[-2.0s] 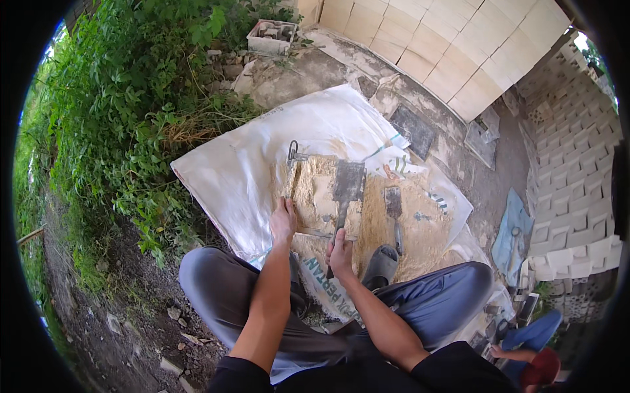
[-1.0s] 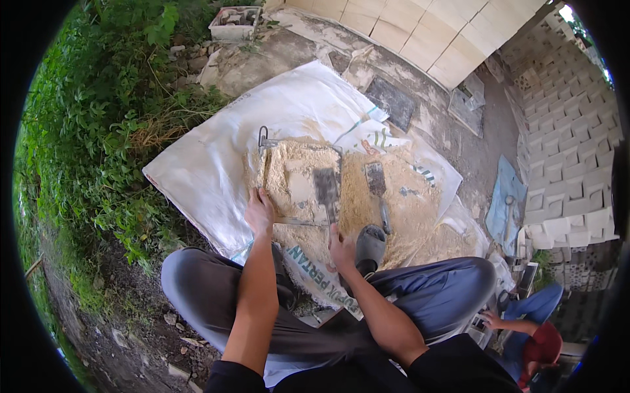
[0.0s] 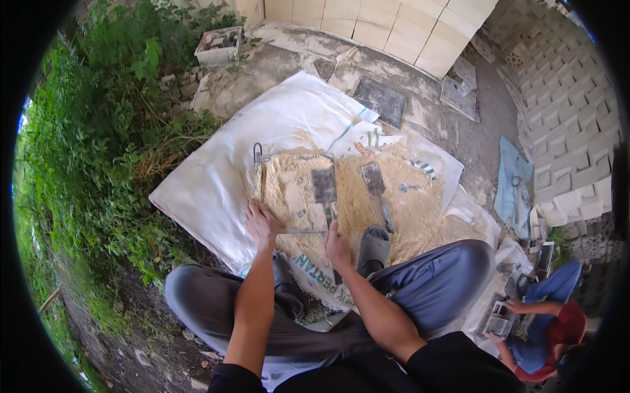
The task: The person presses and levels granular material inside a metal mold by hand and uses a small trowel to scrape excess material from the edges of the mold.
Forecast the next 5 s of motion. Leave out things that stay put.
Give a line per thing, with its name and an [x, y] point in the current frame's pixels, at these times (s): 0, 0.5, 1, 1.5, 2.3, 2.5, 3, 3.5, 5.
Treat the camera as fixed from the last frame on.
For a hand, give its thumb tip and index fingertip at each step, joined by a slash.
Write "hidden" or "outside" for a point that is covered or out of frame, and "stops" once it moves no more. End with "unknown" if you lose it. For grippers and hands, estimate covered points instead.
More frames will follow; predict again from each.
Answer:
long-handled flat metal tamping paddle: [327, 208] [369, 192] [347, 187] [337, 222] [335, 223] [337, 206] [341, 200] [336, 211] [282, 185]
left hand: [267, 205]/[258, 199] [325, 235]/[321, 214] [322, 235]/[319, 214] [321, 225]/[301, 193] unknown
right hand: [335, 222]/[327, 245] [369, 199]/[359, 222] [348, 203]/[344, 222] [335, 238]/[339, 240] [332, 237]/[336, 239] [333, 228]/[338, 229] [334, 223]/[340, 227] [336, 227]/[339, 232] [281, 211]/[288, 213]

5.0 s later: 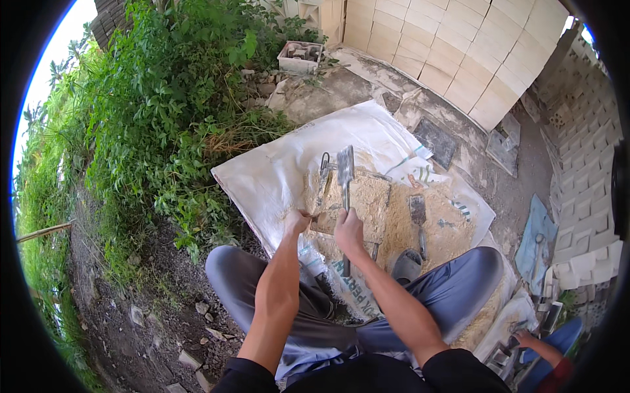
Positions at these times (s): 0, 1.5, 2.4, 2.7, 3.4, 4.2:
long-handled flat metal tamping paddle: [345, 191] [328, 226] [340, 195] [326, 220] [334, 216] [377, 235]
left hand: [311, 217]/[307, 215] [315, 217]/[313, 216] [309, 217]/[308, 217] [309, 218]/[307, 218] [312, 217]/[313, 216] [315, 206]/[319, 209]
right hand: [340, 213]/[343, 217] [322, 241]/[326, 243] [325, 218]/[330, 220] [320, 234]/[325, 235] [334, 224]/[335, 232] [392, 244]/[397, 243]

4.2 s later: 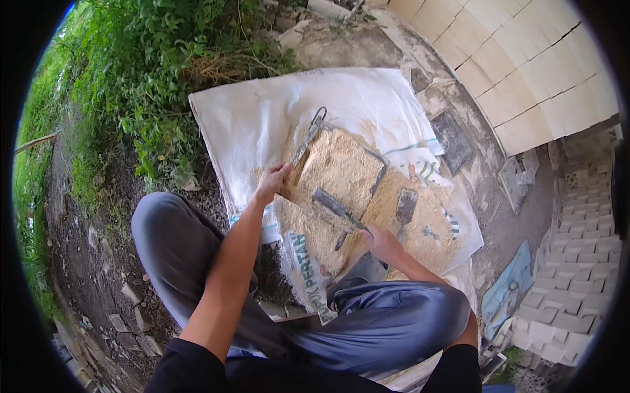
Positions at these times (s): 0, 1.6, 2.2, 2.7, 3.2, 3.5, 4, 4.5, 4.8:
long-handled flat metal tamping paddle: [349, 219] [361, 211] [365, 217] [350, 218] [337, 217] [338, 198] [334, 192] [353, 206] [345, 216]
right hand: [363, 235]/[369, 236] [367, 229]/[374, 230] [370, 231]/[376, 232] [362, 230]/[371, 232] [353, 226]/[361, 227] [350, 221]/[358, 222] [342, 212]/[354, 220] [356, 221]/[363, 225] [359, 232]/[368, 233]

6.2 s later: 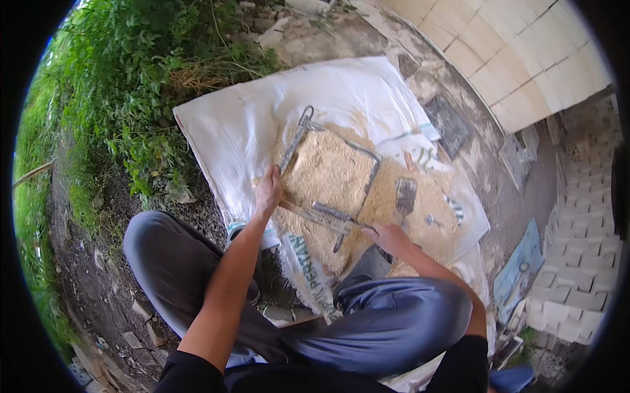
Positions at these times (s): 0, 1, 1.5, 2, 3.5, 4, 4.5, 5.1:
long-handled flat metal tamping paddle: [351, 220] [454, 159] [478, 152] [480, 162] [446, 223] stops
small metal trowel: [405, 207] [405, 207] [405, 207] [405, 207] [405, 207] [412, 194] [391, 217] [401, 272]
left hand: [277, 167]/[278, 167] [328, 182]/[308, 156] [360, 195]/[360, 172] [312, 152]/[315, 137] [376, 196]/[382, 175] [376, 196]/[374, 177] [367, 216]/[363, 200] [377, 221]/[380, 208]
right hand: [365, 233]/[377, 233] [448, 175]/[445, 197] [475, 139]/[457, 171] [456, 137]/[442, 185] [432, 231]/[439, 230] [399, 209]/[404, 207] [392, 236]/[394, 231] [379, 287]/[384, 287]

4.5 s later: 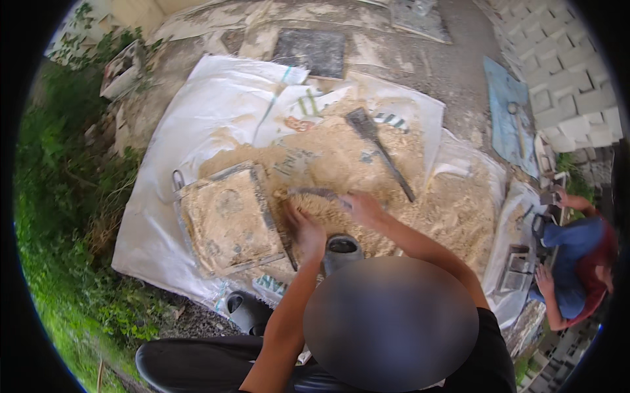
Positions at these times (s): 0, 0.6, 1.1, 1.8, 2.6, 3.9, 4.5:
small metal trowel: [325, 195] [387, 229] [358, 178] [328, 218] [354, 146] [245, 213] [300, 180]
left hand: [306, 210]/[290, 200] [317, 206]/[311, 192] [307, 207]/[293, 194] [299, 187]/[289, 173] [313, 190]/[301, 173] [220, 210]/[211, 194] [312, 226]/[301, 209]
right hand: [346, 206]/[345, 198] [378, 254]/[384, 249] [358, 198]/[367, 202] [335, 215]/[346, 220] [359, 161]/[368, 163] [283, 218]/[293, 209] [317, 190]/[322, 183]

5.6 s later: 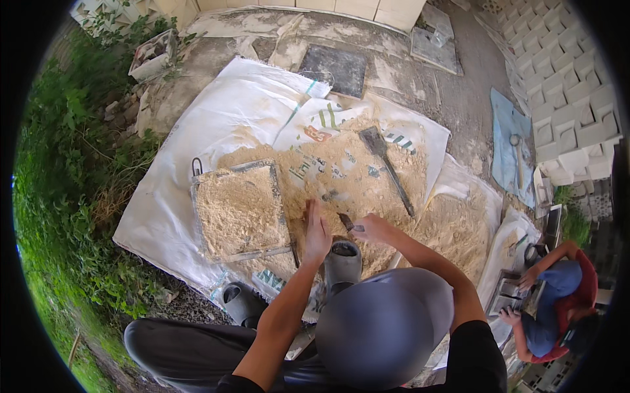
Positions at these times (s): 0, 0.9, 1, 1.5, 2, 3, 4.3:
long-handled flat metal tamping paddle: [389, 168] [389, 168] [389, 168] [385, 160] [317, 82] [255, 182] [264, 179]
small metal trowel: [344, 219] [329, 175] [332, 193] stops
left hand: [325, 216]/[317, 199] [233, 208]/[218, 198] [230, 208]/[217, 197] [264, 240]/[260, 230] [231, 216]/[229, 210] [241, 212]/[229, 198] [239, 207]/[244, 207]
right hand: [354, 233]/[360, 230] [338, 187]/[341, 183] [354, 183]/[358, 179] [383, 170]/[390, 174] [302, 124]/[313, 135] [260, 197]/[274, 221] [259, 183]/[276, 208]

